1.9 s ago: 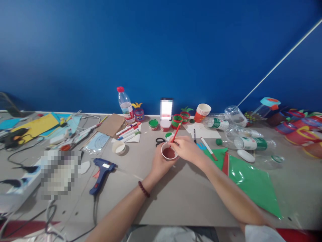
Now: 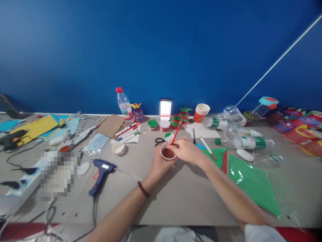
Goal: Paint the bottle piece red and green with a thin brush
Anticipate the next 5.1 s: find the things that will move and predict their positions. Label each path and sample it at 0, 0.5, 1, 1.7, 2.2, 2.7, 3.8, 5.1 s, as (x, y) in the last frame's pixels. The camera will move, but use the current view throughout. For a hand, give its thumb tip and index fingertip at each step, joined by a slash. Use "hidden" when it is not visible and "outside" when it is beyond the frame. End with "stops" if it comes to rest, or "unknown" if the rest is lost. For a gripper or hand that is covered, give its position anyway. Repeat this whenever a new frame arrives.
thin red paintbrush: (175, 138) (176, 138) (177, 136) (177, 139) (181, 134) (192, 130) (201, 125) (207, 124)
right hand: (169, 145)/(168, 152) (170, 143)/(168, 149) (170, 145)/(171, 152) (172, 142)/(169, 148) (173, 144)/(173, 149) (182, 138)/(181, 141) (189, 131)/(189, 133) (194, 130)/(193, 134)

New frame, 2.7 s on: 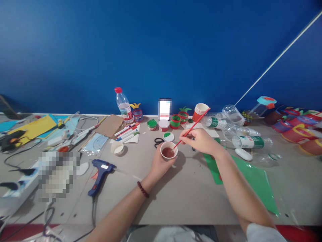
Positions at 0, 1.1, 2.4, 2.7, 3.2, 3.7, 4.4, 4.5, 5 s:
thin red paintbrush: (191, 130) (199, 125) (205, 124) (208, 122) (201, 124) (200, 123) (203, 123) stops
right hand: (181, 138)/(180, 141) (188, 131)/(188, 133) (193, 130)/(192, 133) (194, 129)/(193, 133) (189, 128)/(189, 133) (189, 128)/(190, 132) (192, 127)/(193, 132) (192, 127)/(193, 132) (194, 125)/(194, 130)

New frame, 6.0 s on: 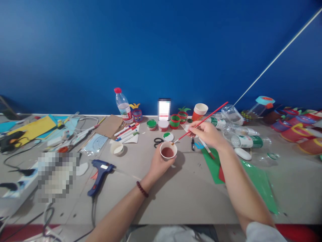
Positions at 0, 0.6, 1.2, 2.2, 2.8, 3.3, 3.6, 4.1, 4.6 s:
paper cup of reddish rinse water: (168, 151) (168, 151) (168, 151) (149, 135) (145, 109) (151, 111) (150, 113) (153, 117) (154, 118)
thin red paintbrush: (200, 123) (204, 122) (199, 124) (215, 117) (229, 114) (225, 115) (225, 114) (221, 116) (224, 115)
small jar of green paint: (151, 125) (151, 125) (151, 125) (151, 125) (151, 125) (151, 125) (151, 125) (154, 128) (160, 127)
left hand: (175, 156)/(169, 144) (174, 156)/(168, 144) (174, 156)/(168, 144) (158, 137)/(149, 129) (152, 110)/(144, 105) (156, 113)/(149, 109) (155, 114)/(148, 111) (158, 119)/(151, 116) (159, 121)/(151, 116)
right hand: (188, 128)/(188, 131) (192, 126)/(192, 129) (189, 127)/(190, 131) (203, 119)/(201, 123) (212, 118)/(208, 125) (211, 117)/(208, 130) (211, 117)/(207, 128) (207, 119)/(203, 128) (209, 118)/(205, 127)

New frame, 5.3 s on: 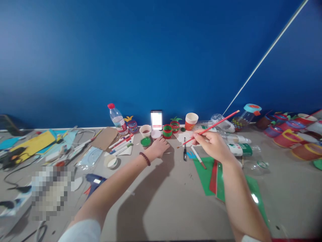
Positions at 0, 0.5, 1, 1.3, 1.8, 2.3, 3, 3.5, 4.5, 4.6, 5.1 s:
thin red paintbrush: (207, 130) (213, 128) (210, 128) (210, 127) (211, 127) (210, 128) (205, 152) (172, 173) (141, 132) (138, 129) (140, 128)
white paint jar lid: (161, 146) (162, 146) (143, 146) (145, 143) (145, 140) (144, 140) (139, 136) stops
small jar of green paint: (146, 143) (146, 143) (146, 143) (146, 143) (145, 144) (145, 144) (139, 140) stops
left hand: (161, 153)/(167, 148) (165, 151)/(166, 141) (146, 149)/(142, 148) (147, 145)/(144, 142) (148, 144)/(148, 139) (148, 145)/(148, 138) (150, 149)/(151, 152) (175, 179)/(174, 173) (132, 136)/(136, 136) (131, 133)/(135, 133) (136, 128)/(140, 128)
right hand: (193, 133)/(192, 142) (199, 130)/(196, 136) (197, 129)/(195, 136) (197, 129)/(195, 135) (197, 129)/(195, 135) (197, 130)/(195, 136) (193, 147)/(187, 144) (177, 177)/(170, 161) (174, 174)/(171, 163) stops

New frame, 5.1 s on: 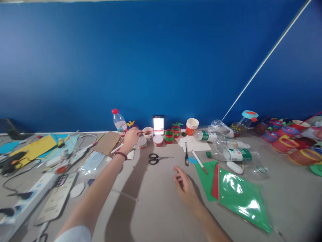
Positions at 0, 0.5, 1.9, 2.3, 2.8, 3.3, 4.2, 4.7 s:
left hand: (139, 132)/(142, 133) (141, 131)/(143, 133) (146, 148)/(143, 155) (160, 189)/(174, 186) (95, 211)/(92, 202) (90, 214)/(93, 205) (210, 207)/(207, 184) (210, 204)/(206, 184)
right hand: (177, 178)/(174, 168) (177, 179)/(173, 169) (177, 178)/(173, 180) (161, 206)/(153, 189) (170, 194)/(165, 187) (188, 188)/(183, 182) (207, 175)/(205, 168) (204, 167)/(201, 162)

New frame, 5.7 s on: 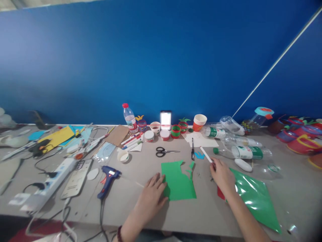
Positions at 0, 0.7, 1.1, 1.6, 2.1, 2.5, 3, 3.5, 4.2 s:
green paper sheet with cut corner: (178, 181) (175, 180) (175, 180) (175, 184) (176, 185) (175, 186) (176, 185) (180, 190) (183, 188)
left hand: (164, 197)/(168, 185) (187, 202)/(188, 189) (187, 201)/(189, 187) (191, 202)/(190, 185) (194, 203)/(192, 184) (193, 203)/(196, 186) (193, 207)/(197, 190) (182, 188)/(185, 174) (180, 189)/(179, 170)
right hand: (213, 163)/(210, 159) (187, 170)/(185, 170) (188, 174)/(185, 170) (189, 175)/(185, 171) (191, 173)/(186, 168) (193, 176)/(187, 175) (192, 177)/(182, 169) (188, 174)/(179, 166) (180, 166)/(181, 162)

